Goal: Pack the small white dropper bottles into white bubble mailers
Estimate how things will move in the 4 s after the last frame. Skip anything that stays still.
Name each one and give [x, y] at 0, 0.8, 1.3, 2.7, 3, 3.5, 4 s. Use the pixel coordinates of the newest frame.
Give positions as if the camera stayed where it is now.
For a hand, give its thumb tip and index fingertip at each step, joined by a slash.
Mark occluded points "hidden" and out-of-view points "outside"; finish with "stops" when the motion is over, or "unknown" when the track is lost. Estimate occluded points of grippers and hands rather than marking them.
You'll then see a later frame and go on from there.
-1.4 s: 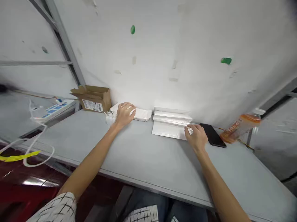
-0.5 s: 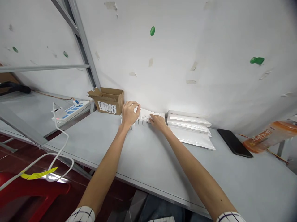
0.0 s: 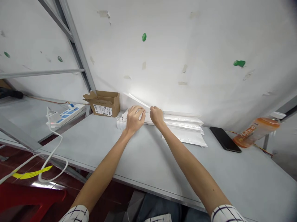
white bubble mailer: [141, 104] [167, 140] [167, 148] [168, 149] stops
small white dropper bottle: hidden hidden hidden [140, 123] [141, 123] [177, 125] [159, 127]
small white dropper bottle: hidden hidden hidden [136, 123] [137, 123] [173, 124] [156, 125]
left hand: [144, 111]/[146, 113] [154, 120]/[154, 124] [162, 138]/[159, 140] [131, 107]/[129, 116] [131, 106]/[129, 116] [168, 136]/[162, 139] [173, 150]/[163, 151]
right hand: [154, 111]/[151, 111] [189, 150]/[180, 148] [182, 149]/[181, 152] [134, 118]/[135, 119] [139, 117]/[138, 119] [176, 118]/[177, 120] [157, 119]/[157, 122]

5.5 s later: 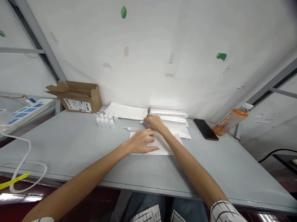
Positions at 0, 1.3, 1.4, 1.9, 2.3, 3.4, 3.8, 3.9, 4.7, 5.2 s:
white bubble mailer: [156, 142] [149, 144] [149, 144] [150, 144] [149, 144] [145, 143] [143, 141] [143, 141] [142, 140] [141, 140]
small white dropper bottle: [143, 122] [177, 139] [179, 139] [179, 140] [180, 140] [172, 142] [171, 142] [171, 143] hidden hidden
left hand: [159, 148]/[150, 145] [168, 150]/[167, 146] [168, 148]/[167, 146] [166, 149]/[166, 146] [164, 143]/[165, 148] [165, 140]/[165, 144] [164, 140]/[162, 139] [165, 151]/[164, 139] [164, 152]/[164, 140] [165, 153]/[163, 142]
right hand: [145, 123]/[146, 122] [181, 134]/[180, 136] [182, 132]/[181, 138] [183, 134]/[183, 138] [183, 135]/[184, 139] [173, 147]/[175, 151] [173, 146]/[172, 146] [173, 147]/[172, 146] [173, 143]/[171, 145] [171, 148]/[171, 150]

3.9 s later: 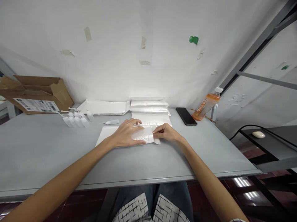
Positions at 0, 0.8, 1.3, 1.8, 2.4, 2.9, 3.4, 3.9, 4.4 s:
white bubble mailer: [124, 136] [124, 135] [122, 135] [118, 140] [102, 141] [106, 137] [115, 137] stops
small white dropper bottle: [112, 122] [112, 122] [112, 122] [112, 122] [111, 121] [145, 109] [150, 120] [143, 128] [142, 131]
left hand: [145, 142]/[144, 131] [144, 143]/[145, 132] [145, 145]/[144, 134] [140, 147]/[137, 136] [119, 152]/[125, 139] [131, 132]/[129, 133] [140, 133]/[138, 132] [140, 130]/[138, 134] [139, 129]/[140, 132]
right hand: [152, 137]/[152, 137] [152, 134]/[151, 135] [150, 139]/[151, 141] [151, 124]/[152, 126] [117, 123]/[115, 122] [147, 110]/[148, 109] [151, 116]/[151, 116] [145, 129]/[148, 131] [144, 132]/[147, 130]

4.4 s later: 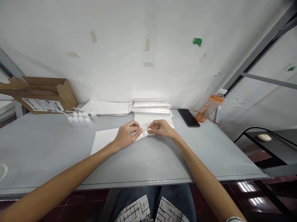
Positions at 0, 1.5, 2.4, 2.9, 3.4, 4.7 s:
left hand: [142, 129]/[142, 132] [142, 130]/[142, 132] [142, 130]/[142, 132] [142, 130]/[142, 133] [143, 135]/[143, 134] [144, 144]/[147, 132]
right hand: [147, 132]/[150, 131] [149, 134]/[148, 135] [149, 134]/[146, 137] [151, 134]/[147, 135] [149, 137]/[148, 138] [147, 132]/[154, 135]

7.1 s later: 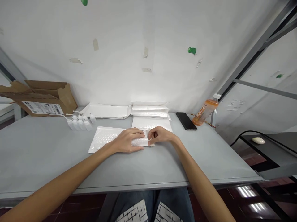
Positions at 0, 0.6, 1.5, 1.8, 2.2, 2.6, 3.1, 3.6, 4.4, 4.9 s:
left hand: [143, 148]/[146, 138] [143, 149]/[145, 138] [143, 149]/[145, 138] [143, 148]/[146, 138] [143, 144]/[146, 133] [144, 144]/[144, 134] [138, 140]/[144, 132] [140, 144]/[145, 135] [142, 146]/[145, 132] [141, 139]/[143, 132]
right hand: [149, 145]/[151, 141] [148, 142]/[152, 140] [146, 137]/[149, 139] [147, 137]/[150, 139] [149, 133]/[154, 135] [148, 133]/[149, 128] [150, 129]/[147, 124] [147, 130]/[147, 127] [151, 137]/[141, 134] [144, 134]/[142, 134]

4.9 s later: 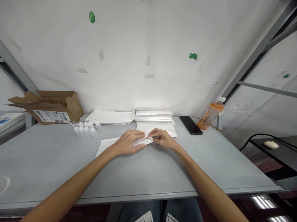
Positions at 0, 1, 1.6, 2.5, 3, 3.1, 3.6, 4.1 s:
white bubble mailer: [123, 145] [153, 125] [153, 127] stops
left hand: [146, 145]/[147, 138] [140, 137]/[145, 128] [140, 134]/[141, 130] [139, 132]/[140, 128] [136, 128]/[137, 126] [136, 127]/[136, 126] [133, 125]/[134, 126] [101, 109]/[100, 110]
right hand: [148, 140]/[147, 140] [171, 122]/[170, 123] [170, 122]/[171, 121] [183, 122]/[188, 122] [179, 124]/[178, 127] [179, 124]/[178, 127] [175, 125]/[175, 129] [175, 125]/[175, 129]

